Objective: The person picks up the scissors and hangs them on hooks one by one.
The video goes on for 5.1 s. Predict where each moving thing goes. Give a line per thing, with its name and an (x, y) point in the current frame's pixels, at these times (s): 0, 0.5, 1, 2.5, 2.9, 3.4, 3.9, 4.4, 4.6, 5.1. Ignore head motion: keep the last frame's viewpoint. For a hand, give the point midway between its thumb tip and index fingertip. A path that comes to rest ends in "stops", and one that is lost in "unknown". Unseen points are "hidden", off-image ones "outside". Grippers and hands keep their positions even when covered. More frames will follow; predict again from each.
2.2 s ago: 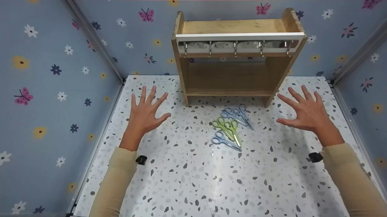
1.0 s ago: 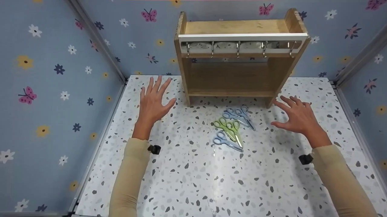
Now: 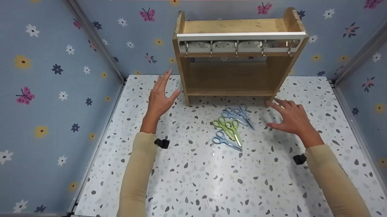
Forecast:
left hand: (171, 78) (172, 74) (173, 70) (179, 69) stops
right hand: (262, 111) (259, 111) (254, 112) (247, 114) (246, 115) stops

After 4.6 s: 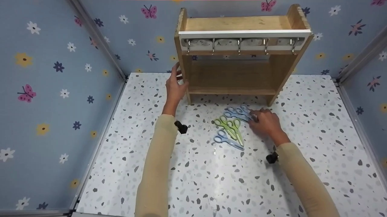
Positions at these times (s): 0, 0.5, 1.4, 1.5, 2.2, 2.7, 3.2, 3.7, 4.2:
light blue scissors: (248, 113) (248, 113) (248, 113) (248, 113) (248, 112) (247, 112) (248, 107) (249, 102) (249, 97)
right hand: (245, 114) (246, 114) (247, 114) (247, 114) (248, 115) (247, 113) (249, 108) (250, 104) (250, 99)

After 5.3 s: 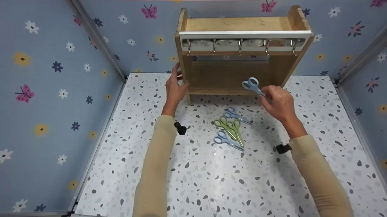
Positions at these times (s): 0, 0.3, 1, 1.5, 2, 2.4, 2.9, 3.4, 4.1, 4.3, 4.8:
light blue scissors: (256, 89) (260, 85) (269, 79) (277, 73) (283, 68) (288, 67) (290, 66) (291, 66) (289, 67) stops
right hand: (257, 91) (260, 88) (270, 81) (277, 76) (282, 72) (286, 70) (289, 69) (289, 70) (287, 72) (285, 72) (282, 74)

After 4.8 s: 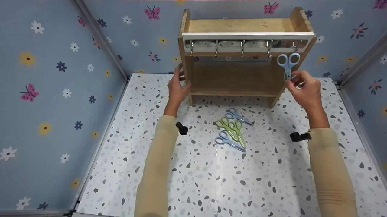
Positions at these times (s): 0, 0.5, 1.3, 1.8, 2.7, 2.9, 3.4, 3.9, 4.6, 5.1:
right hand: (284, 76) (283, 77) (280, 85) (276, 91) (264, 98) (262, 99) (255, 100) (247, 104) (241, 110) (239, 113)

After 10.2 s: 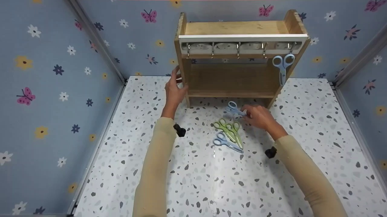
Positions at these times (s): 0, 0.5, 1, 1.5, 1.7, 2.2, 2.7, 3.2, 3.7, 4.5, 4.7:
light blue scissors: (238, 111) (238, 109) (240, 107) (242, 105) (244, 104) (246, 101) (248, 97) (249, 93) (252, 89) (256, 81) (256, 79)
right hand: (238, 112) (239, 110) (241, 108) (244, 106) (244, 106) (249, 103) (250, 100) (251, 96) (254, 91) (258, 84) (259, 82)

